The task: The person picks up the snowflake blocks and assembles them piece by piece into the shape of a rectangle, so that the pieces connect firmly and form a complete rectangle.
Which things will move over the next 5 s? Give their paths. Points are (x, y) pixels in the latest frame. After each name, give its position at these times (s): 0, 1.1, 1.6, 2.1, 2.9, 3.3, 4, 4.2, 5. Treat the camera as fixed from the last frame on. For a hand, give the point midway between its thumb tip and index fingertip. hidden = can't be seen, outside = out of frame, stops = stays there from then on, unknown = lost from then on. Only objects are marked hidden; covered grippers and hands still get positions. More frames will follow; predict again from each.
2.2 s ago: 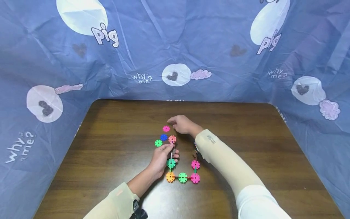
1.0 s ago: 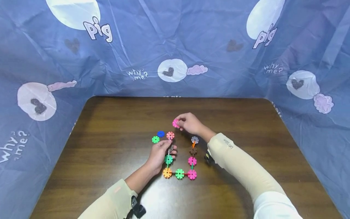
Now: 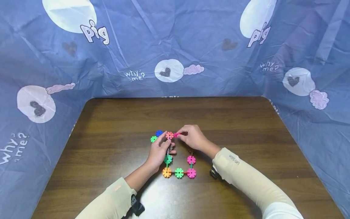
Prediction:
pink snowflake block: (176, 135) (174, 136) (174, 139) (172, 138) (170, 139) (167, 137) (169, 136) (169, 136) (169, 140)
blue snowflake block: (159, 133) (159, 133) (159, 133) (163, 132) (174, 131) (177, 132) (176, 135) (175, 135) (174, 138)
right hand: (175, 134) (172, 136) (161, 127) (164, 131) (174, 130) (176, 131) (175, 132) (174, 133) (174, 136)

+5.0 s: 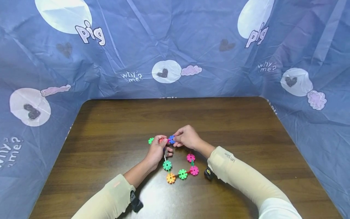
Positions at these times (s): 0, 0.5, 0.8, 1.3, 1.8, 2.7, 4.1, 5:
multicolored snowflake block frame: (179, 159) (180, 160) (178, 163) (179, 163) (181, 163) (182, 163) (183, 162) (185, 163)
blue snowflake block: (172, 140) (173, 142) (170, 145) (169, 145) (171, 144) (172, 144) (174, 143) (179, 143)
green snowflake block: (151, 141) (151, 141) (150, 141) (157, 133) (163, 136) (178, 140) (180, 141) (185, 142)
left hand: (165, 137) (167, 140) (164, 144) (164, 144) (166, 143) (167, 142) (170, 141) (175, 142)
right hand: (172, 137) (165, 128) (148, 137) (156, 133) (163, 134) (177, 140) unknown

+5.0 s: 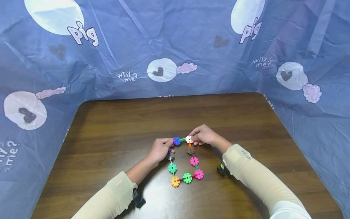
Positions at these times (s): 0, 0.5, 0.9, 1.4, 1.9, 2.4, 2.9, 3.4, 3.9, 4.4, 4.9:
multicolored snowflake block frame: (183, 161) (184, 161) (183, 161) (184, 161) (185, 160) (188, 154) (182, 157) (181, 155) (177, 136) (174, 117) (174, 115)
blue snowflake block: (177, 141) (177, 142) (177, 142) (178, 141) (179, 141) (172, 145) (165, 156) (164, 155) (160, 137) (160, 118) (160, 116)
green snowflake block: (183, 140) (183, 140) (183, 140) (183, 141) (183, 140) (175, 140) (165, 150) (164, 148) (160, 132) (159, 113) (159, 113)
left hand: (172, 140) (173, 140) (173, 140) (174, 140) (175, 140) (172, 146) (165, 158) (159, 146) (158, 131) (157, 112) (156, 112)
right hand: (188, 137) (188, 137) (187, 137) (188, 138) (186, 136) (176, 129) (200, 142) (197, 146) (191, 125) (188, 110) (187, 110)

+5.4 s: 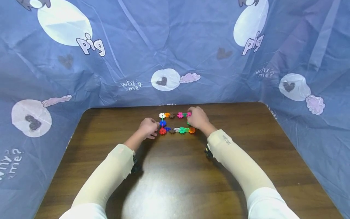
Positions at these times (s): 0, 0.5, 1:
left hand: (158, 123) (160, 131) unknown
right hand: (182, 116) (165, 128) unknown

